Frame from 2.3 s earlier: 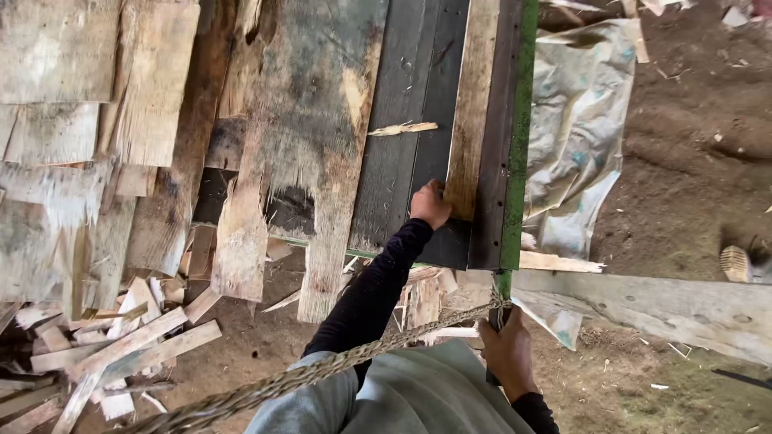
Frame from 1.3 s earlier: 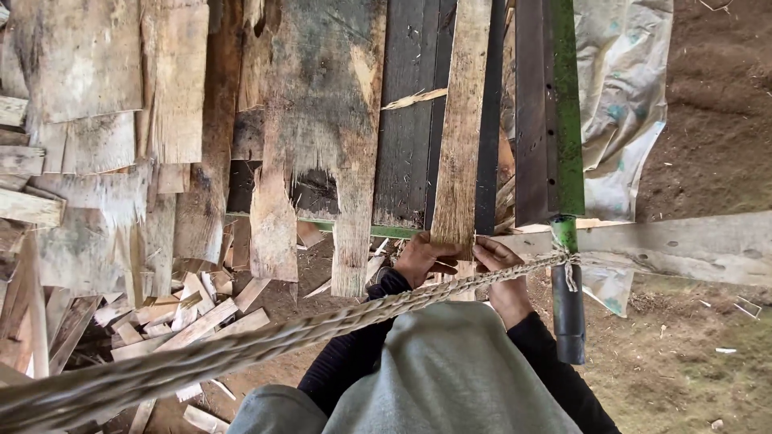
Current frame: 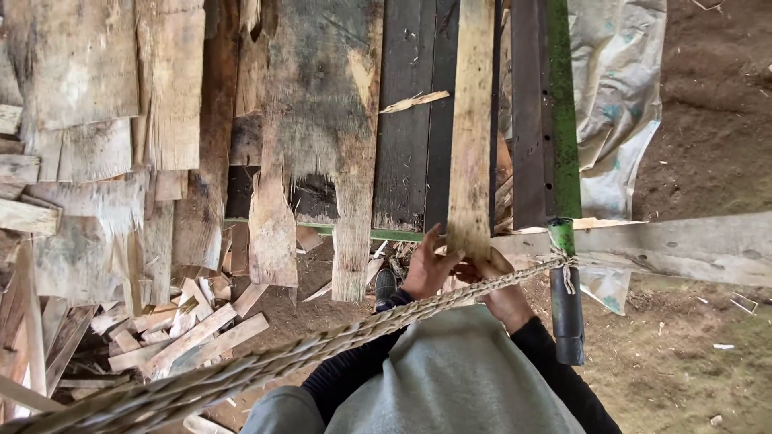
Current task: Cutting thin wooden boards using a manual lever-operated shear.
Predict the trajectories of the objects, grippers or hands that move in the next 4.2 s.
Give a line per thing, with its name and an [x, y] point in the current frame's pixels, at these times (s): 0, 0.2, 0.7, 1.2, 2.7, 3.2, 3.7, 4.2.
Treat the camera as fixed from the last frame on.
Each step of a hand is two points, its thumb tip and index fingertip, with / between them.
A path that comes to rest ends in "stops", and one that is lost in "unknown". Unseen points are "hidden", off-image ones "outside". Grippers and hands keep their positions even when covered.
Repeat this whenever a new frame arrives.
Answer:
green shear blade lever: [546, 139] [546, 139] [550, 87] [528, 99] [546, 114] [527, 115] [552, 135] [552, 135]
narrow tan wooden strip: [472, 127] [474, 103] [481, 58] [482, 72] [474, 87] [475, 83] [484, 156] [484, 159]
left hand: [460, 251]/[440, 221] [462, 251]/[451, 206] [470, 215]/[461, 180] [467, 192]/[464, 159] [462, 182]/[454, 150] [465, 194]/[455, 171] [472, 300]/[470, 289] [476, 279]/[473, 275]
right hand: [477, 258]/[468, 249] [515, 261]/[509, 250] [535, 297]/[567, 261] [517, 281]/[549, 252] [555, 280]/[586, 239] [522, 282]/[549, 255] [503, 283]/[490, 272] [525, 296]/[524, 296]

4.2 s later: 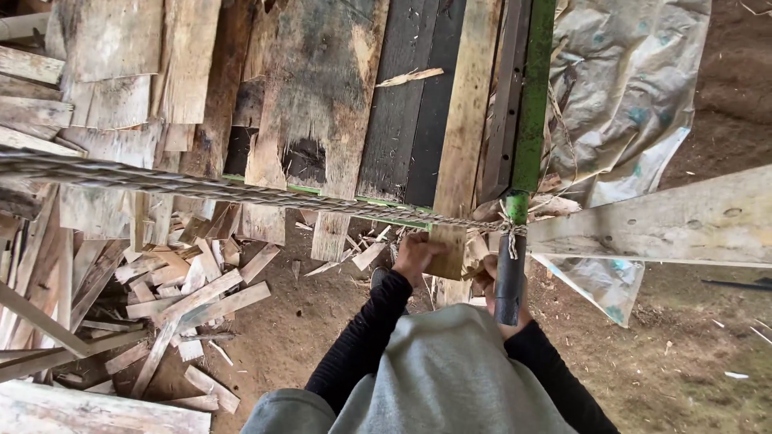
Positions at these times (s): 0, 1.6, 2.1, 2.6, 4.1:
narrow tan wooden strip: [464, 133] [381, 73] [245, 101] [210, 140] hidden
wide grey-stained wooden board: [320, 78] [320, 78] [320, 78] [320, 78] [363, 54]
left hand: [450, 248]/[450, 245] [379, 141]/[390, 137] [296, 137]/[292, 127] [250, 166]/[240, 159] [377, 158]/[353, 135]

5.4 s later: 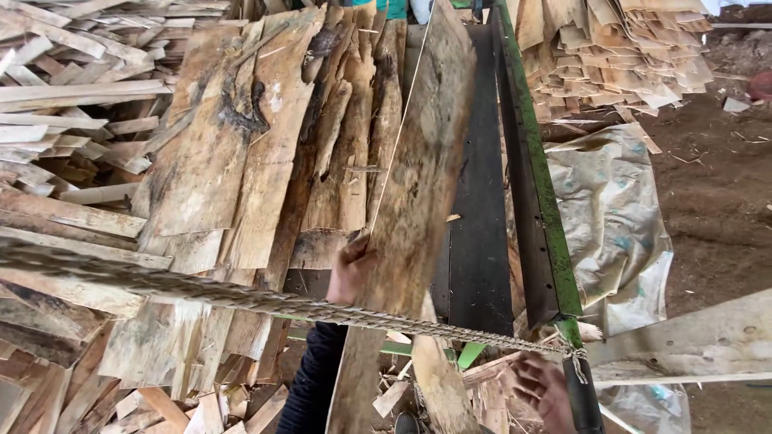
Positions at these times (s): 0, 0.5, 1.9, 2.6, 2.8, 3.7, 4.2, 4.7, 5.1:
green shear blade lever: [537, 205] [530, 198] [506, 184] [507, 188] [508, 187] [483, 199] [477, 200] [474, 198] [464, 197]
wide grey-stained wooden board: [416, 181] [445, 209] [477, 219] [480, 224] [480, 224] [476, 225] [469, 219] stops
left hand: [377, 254]/[372, 254] [410, 294]/[405, 266] [463, 293]/[454, 272] [466, 284]/[460, 269] [468, 287]/[460, 270] [470, 281]/[459, 260] [467, 279]/[452, 250] [467, 280]/[460, 249] [464, 278]/[453, 247]
right hand: [530, 362]/[520, 358] [551, 371]/[559, 362] [541, 364]/[549, 341] [540, 367]/[548, 341] [540, 370]/[547, 346] [514, 355]/[531, 338] [506, 355]/[526, 334] [517, 357]/[538, 327] [514, 354]/[534, 325]

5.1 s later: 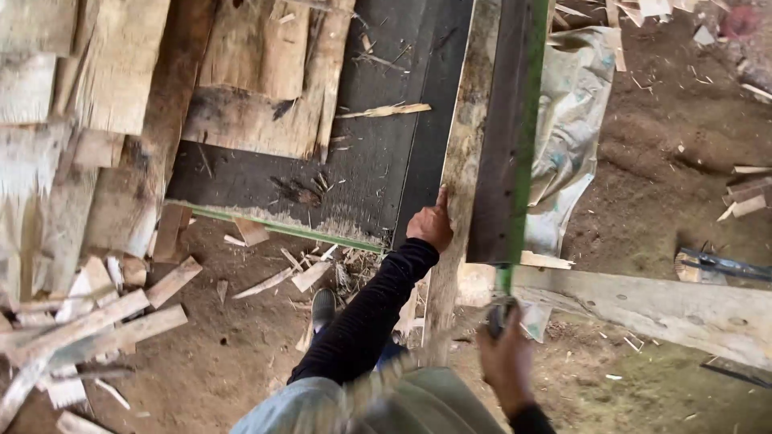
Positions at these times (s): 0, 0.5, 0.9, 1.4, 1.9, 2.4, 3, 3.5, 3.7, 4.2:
green shear blade lever: [509, 151] [536, 171] [620, 186] stops
wide grey-stained wooden board: [466, 151] [485, 206] [485, 206] [473, 213] [538, 247] [566, 228] [677, 197] [569, 275] [443, 231] [406, 116]
narrow stained wooden strip: hidden [472, 171] [500, 187] [508, 189] [483, 149] [437, 138] [385, 114] [453, 158] stops
left hand: [443, 223]/[441, 184] [448, 219]/[438, 188] [460, 225]/[449, 202] [448, 232]/[444, 213] [433, 212]/[421, 201] [417, 228]/[411, 216] [371, 216]/[351, 198] [454, 197]/[437, 171] [495, 149]/[482, 139] [156, 104]/[167, 89]
right hand: [481, 325]/[509, 299] [491, 322]/[511, 303] [456, 320]/[467, 302] [451, 293]/[448, 278] [528, 246]/[524, 240] [584, 236]/[576, 239] [734, 221]/[717, 212] [422, 291]/[423, 308] [370, 350]/[382, 330] [429, 395]/[445, 361]

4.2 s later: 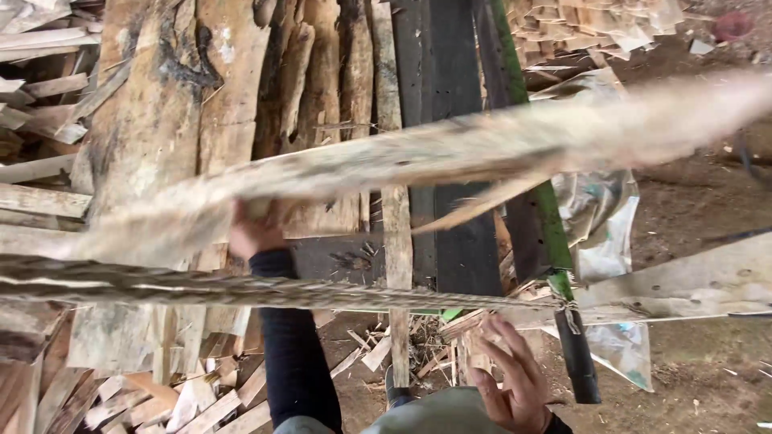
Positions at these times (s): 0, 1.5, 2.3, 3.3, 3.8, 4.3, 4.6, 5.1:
green shear blade lever: [528, 199] [528, 199] [556, 175] [502, 190] [510, 159] [508, 159] [506, 165] [506, 165]
wide grey-stained wooden board: [398, 163] [220, 206] stops
narrow stained wooden strip: [396, 211] [476, 209] [301, 221] [299, 221] [331, 195] [371, 222] [342, 247] [351, 268]
short broken wood piece: [489, 203] [374, 271] stops
left hand: [234, 208]/[239, 197] [467, 209]/[462, 220] [377, 224]/[379, 220] [405, 222]/[406, 230] [367, 263]/[368, 255] [336, 307]/[335, 305] [288, 344]/[281, 343] unknown
right hand: [476, 364]/[481, 333] [553, 404]/[551, 385] [597, 298]/[568, 296] [510, 336]/[527, 320] [535, 328]/[550, 318] [535, 328]/[563, 308] [445, 312]/[458, 292] [387, 254]/[395, 247]

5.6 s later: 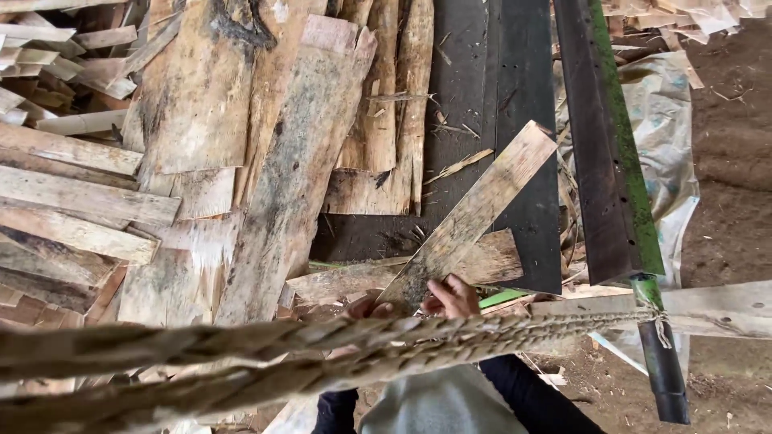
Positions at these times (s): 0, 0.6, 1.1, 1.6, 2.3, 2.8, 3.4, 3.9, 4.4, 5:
green shear blade lever: [609, 163] [609, 163] [609, 163] [609, 163] [609, 163] [609, 163] [609, 163] [609, 163] [609, 163] [622, 141]
wide grey-stained wooden board: [289, 181] [289, 181] [289, 181] [289, 181] [289, 181] [289, 181] [320, 166] [382, 192] [522, 195] [547, 190]
narrow stained wooden strip: [416, 280] [366, 304] [292, 289] [211, 241] outside outside outside outside outside hidden
short broken wood piece: [392, 277] [392, 277] [392, 277] [392, 277] [392, 277] [418, 270] [461, 297] [539, 327] [574, 304] [596, 305]
left hand: [357, 399]/[350, 392] [311, 315]/[314, 310] [323, 285]/[288, 288] [315, 245]/[284, 218] [312, 295]/[313, 294] [362, 275]/[369, 279] [316, 291]/[295, 289] [378, 272]/[384, 263] [482, 246]/[468, 229] [503, 283]/[492, 256]
right hand: [436, 280]/[436, 285] [573, 204]/[565, 219] [590, 247]/[560, 233] unknown

